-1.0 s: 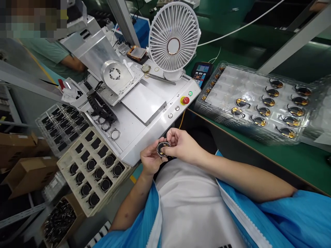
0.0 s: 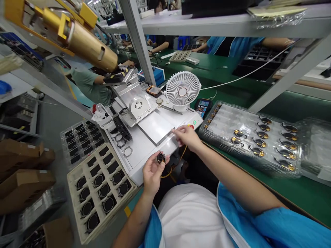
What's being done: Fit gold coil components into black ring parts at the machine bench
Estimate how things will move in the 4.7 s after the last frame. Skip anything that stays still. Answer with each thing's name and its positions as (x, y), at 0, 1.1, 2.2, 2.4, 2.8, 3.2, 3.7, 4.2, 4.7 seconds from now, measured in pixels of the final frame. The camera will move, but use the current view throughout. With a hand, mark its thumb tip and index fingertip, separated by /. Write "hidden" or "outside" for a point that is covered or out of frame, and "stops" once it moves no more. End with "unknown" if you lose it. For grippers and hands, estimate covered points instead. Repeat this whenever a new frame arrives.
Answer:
black ring housing: hidden (128, 84) (128, 84) (128, 84) (129, 85) (137, 63) (202, 128) (193, 134) (189, 150)
black ring housing: (98, 180) (98, 180) (98, 183) (98, 184) (100, 180) (119, 93) (125, 87) (131, 81) (131, 81)
left hand: (164, 164)/(160, 153) (171, 167)/(162, 153) (109, 178)/(105, 173) (105, 182)/(106, 180) (100, 183)/(104, 182) (120, 95)/(123, 95) (145, 109)/(140, 86) (144, 167)/(142, 150) (180, 165)/(178, 154)
right hand: (168, 132)/(175, 134) (167, 162)/(173, 162) unknown

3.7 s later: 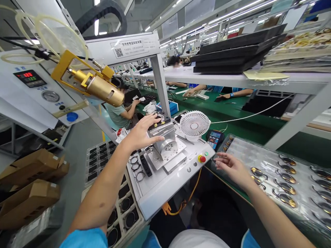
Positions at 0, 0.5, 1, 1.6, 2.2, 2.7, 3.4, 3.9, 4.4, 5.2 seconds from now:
black ring housing: (214, 161) (206, 165) (202, 184) (192, 199) (190, 199) (195, 205) (178, 211) (174, 211) (194, 209) (184, 194)
black disc with gold flex cable: (257, 172) (257, 172) (257, 172) (256, 168) (254, 165) (213, 172) (182, 191) (171, 183) (193, 182) (196, 190)
left hand: (164, 139)/(161, 121) (158, 193)/(158, 175) (192, 199)/(190, 185) (193, 203)/(190, 190) (190, 200)/(187, 189) (196, 213)/(193, 190) (174, 219)/(179, 192) (178, 223)/(169, 186) (201, 226)/(190, 190) (185, 205)/(179, 186)
right hand: (214, 161)/(214, 154) (205, 170)/(204, 154) (199, 191)/(200, 168) (252, 170)/(251, 167) (258, 171)/(255, 169) (214, 174)/(210, 165) (182, 194)/(184, 198) (182, 161)/(189, 161) (193, 181)/(191, 183) (193, 190)/(197, 193)

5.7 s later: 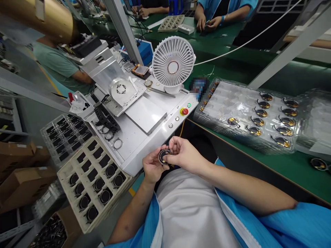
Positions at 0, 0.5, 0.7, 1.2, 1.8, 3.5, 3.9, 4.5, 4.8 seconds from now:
black ring housing: (164, 156) (165, 156) (163, 157) (162, 157) (154, 153) hidden hidden hidden hidden
black disc with gold flex cable: (165, 156) (166, 157) (165, 157) (162, 157) (155, 153) hidden hidden hidden hidden
black ring housing: hidden hidden hidden hidden hidden (118, 60) (118, 60) (105, 41) (165, 75)
black ring housing: (73, 179) (73, 179) (73, 179) (73, 179) (73, 179) (76, 181) (84, 164) (79, 84) (110, 60)
left hand: (168, 167)/(158, 149) (168, 167)/(159, 149) (168, 168)/(158, 149) (167, 163)/(157, 151) (162, 158)/(149, 144) (82, 177)/(82, 175) (77, 173)/(81, 170) (65, 94)/(73, 95) (106, 61)/(110, 67)
right hand: (164, 159)/(171, 148) (162, 159)/(170, 148) (158, 160)/(169, 149) (156, 161)/(168, 156) (158, 112)/(168, 115) unknown

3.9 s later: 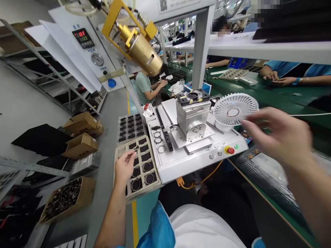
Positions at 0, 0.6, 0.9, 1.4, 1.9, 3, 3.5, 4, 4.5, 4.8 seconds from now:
black ring housing: (193, 95) (194, 85) (226, 114) (229, 157) (227, 161) (201, 182) (201, 181) (191, 183) (188, 174) (185, 177)
black disc with gold flex cable: (297, 188) (297, 188) (297, 188) (297, 188) (297, 188) (302, 185) (223, 165) (212, 164) (201, 159) (196, 157)
black ring housing: (136, 149) (176, 103) (195, 94) (194, 93) stops
left hand: (134, 153)/(134, 152) (174, 110)/(173, 110) (196, 98)/(194, 101) (200, 115)/(194, 97) (197, 175)/(197, 169) (208, 188)/(206, 176) (205, 185)/(211, 167) (194, 185)/(203, 167) (190, 175)/(196, 162) (189, 181)/(190, 160)

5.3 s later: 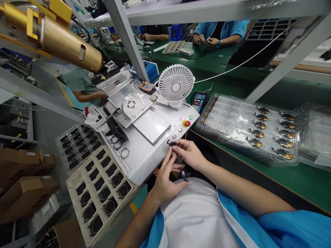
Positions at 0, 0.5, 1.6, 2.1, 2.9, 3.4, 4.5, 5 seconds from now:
black ring housing: (183, 175) (177, 171) (168, 166) (166, 165) (157, 159) (163, 159) (211, 141) hidden
black disc with gold flex cable: (173, 144) (177, 148) (169, 166) (167, 165) (157, 159) (163, 160) (211, 141) hidden
left hand: (188, 184)/(176, 154) (182, 179)/(179, 159) (173, 175)/(162, 159) (171, 174)/(161, 158) (162, 164)/(156, 154) (169, 165)/(158, 151) (176, 168)/(168, 153) (128, 174)/(125, 167)
right hand: (170, 149)/(169, 148) (174, 156)/(177, 152) (168, 168)/(172, 159) (162, 167)/(171, 158) (163, 123)/(173, 126) (161, 163)/(171, 161) (214, 146)/(219, 147) unknown

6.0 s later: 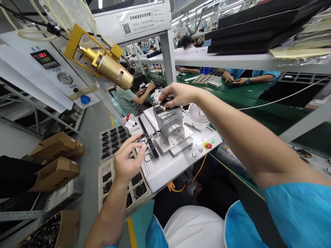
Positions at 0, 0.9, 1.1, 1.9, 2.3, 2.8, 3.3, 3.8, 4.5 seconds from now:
black ring housing: (162, 101) (219, 142) (219, 154) (205, 168) (199, 175) (189, 181) (188, 182) (196, 187) (181, 176)
black disc with gold flex cable: (303, 153) (303, 153) (303, 153) (303, 153) (303, 153) (305, 147) (298, 139) (199, 166) (181, 158)
black ring housing: (143, 140) (166, 102) (165, 102) (165, 102) hidden hidden hidden hidden hidden
left hand: (145, 146)/(145, 146) (174, 121)/(168, 106) (171, 121)/(165, 105) (188, 180)/(187, 168) (198, 178)/(196, 165) (189, 183)/(186, 172) (189, 185)/(187, 174) (197, 197)/(196, 168) (181, 181)/(180, 162)
right hand: (167, 107)/(161, 103) (216, 144)/(217, 131) (216, 158)/(214, 141) (204, 174)/(204, 157) (195, 187)/(199, 168) (285, 138)/(306, 143) (278, 137)/(289, 137) (198, 165)/(194, 162) (189, 140)/(191, 141)

